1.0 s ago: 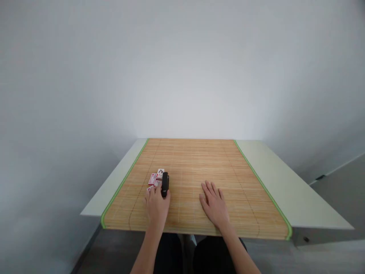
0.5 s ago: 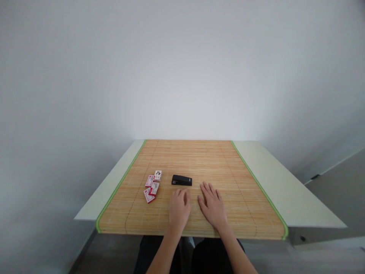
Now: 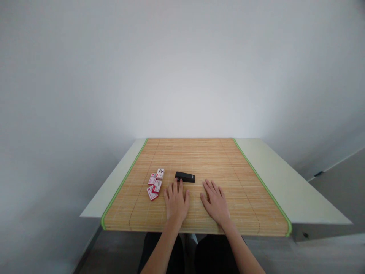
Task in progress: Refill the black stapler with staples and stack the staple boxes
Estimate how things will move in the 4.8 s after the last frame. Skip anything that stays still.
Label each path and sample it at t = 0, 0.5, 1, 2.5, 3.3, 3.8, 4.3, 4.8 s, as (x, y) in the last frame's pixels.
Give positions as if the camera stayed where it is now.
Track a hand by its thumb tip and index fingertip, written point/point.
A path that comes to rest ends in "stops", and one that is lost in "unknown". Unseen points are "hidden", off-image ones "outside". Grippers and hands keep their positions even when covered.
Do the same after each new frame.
black stapler: (185, 177) (184, 176) (195, 177) (205, 177) stops
red and white staple box: (157, 186) (157, 186) (157, 186) (157, 187) (200, 196) (200, 198) stops
left hand: (187, 192)/(184, 180) (188, 192)/(184, 180) (199, 193)/(194, 179) (162, 193)/(152, 186) (197, 203)/(195, 190) (195, 203)/(195, 194) (194, 205)/(194, 196) (188, 206)/(187, 197)
right hand: (205, 195)/(204, 183) (186, 177)/(183, 173) (196, 178)/(193, 173) (220, 193)/(224, 181) (214, 203)/(212, 198) (210, 204)/(208, 201) (208, 204)/(205, 194) (209, 204)/(206, 196)

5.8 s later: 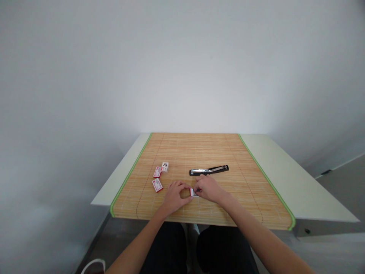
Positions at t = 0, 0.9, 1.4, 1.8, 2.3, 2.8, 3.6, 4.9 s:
red and white staple box: (195, 193) (202, 191) stops
right hand: (198, 192)/(196, 193) (206, 192)/(204, 182) (208, 197)/(206, 191) stops

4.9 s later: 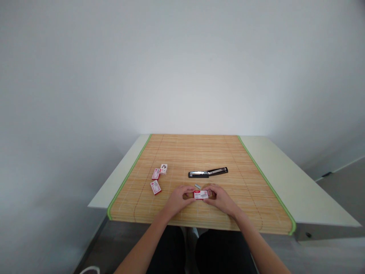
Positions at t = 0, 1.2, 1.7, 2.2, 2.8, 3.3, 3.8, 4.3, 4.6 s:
black stapler: (208, 173) (208, 173) (208, 173) (208, 173) (208, 173) (208, 173) (208, 173) (211, 183) (211, 185)
left hand: (196, 199)/(197, 190) (194, 198)/(193, 189) (194, 199)/(193, 190) (193, 199)/(193, 188) (195, 199)/(192, 189) (196, 196)/(193, 186) (193, 179)/(193, 172) (195, 188)/(195, 181) (195, 191)/(196, 183)
right hand: (205, 200)/(204, 193) (195, 190)/(195, 188) (204, 192)/(204, 189) (192, 196)/(192, 193) (204, 194)/(203, 190) (204, 193)/(203, 191) (206, 190)/(206, 189) (202, 185)/(201, 183) (202, 185)/(200, 184)

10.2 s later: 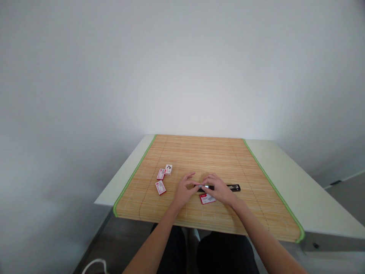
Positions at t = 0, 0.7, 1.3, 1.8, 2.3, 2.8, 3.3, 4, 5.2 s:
black stapler: (216, 188) (216, 188) (216, 188) (216, 188) (215, 189) (212, 187) (207, 186) (218, 184) (212, 190)
red and white staple box: (208, 199) (208, 199) (208, 199) (208, 199) (208, 199) (208, 199) (208, 199) (200, 192) (204, 195)
left hand: (199, 186)/(200, 184) (200, 190)/(199, 184) (200, 189)/(199, 185) (199, 190)/(199, 186) (198, 193)/(197, 181) (198, 193)/(198, 185) (198, 192)/(197, 185) (205, 199)/(203, 184) (209, 206)/(205, 189)
right hand: (203, 188)/(202, 187) (203, 187)/(202, 184) (202, 188)/(201, 187) (207, 191)/(205, 189) (224, 189)/(221, 178) (225, 187)/(222, 183) (208, 189)/(205, 184) (219, 188)/(218, 182) (215, 205)/(216, 201)

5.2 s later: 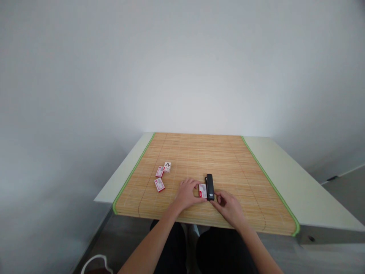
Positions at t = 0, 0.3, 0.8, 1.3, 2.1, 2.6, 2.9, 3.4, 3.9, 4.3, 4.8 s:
red and white staple box: (160, 184) (160, 184) (160, 184) (175, 187) (204, 191) (204, 192) (204, 192) (204, 192) (204, 192) hidden hidden
red and white staple box: (160, 171) (160, 171) (160, 171) (160, 171) (160, 171) (160, 171) (160, 172) (175, 182) (202, 190) (204, 191) (205, 191)
left hand: (207, 201)/(203, 185) (206, 200)/(204, 186) (188, 192)/(180, 177) unknown
right hand: (213, 201)/(214, 197) (214, 200)/(214, 192) (214, 201)/(215, 190) (214, 201)/(215, 189) (214, 201)/(215, 194) (214, 202)/(216, 193) (213, 202)/(216, 193) (214, 202)/(215, 192) (213, 202)/(215, 194) stops

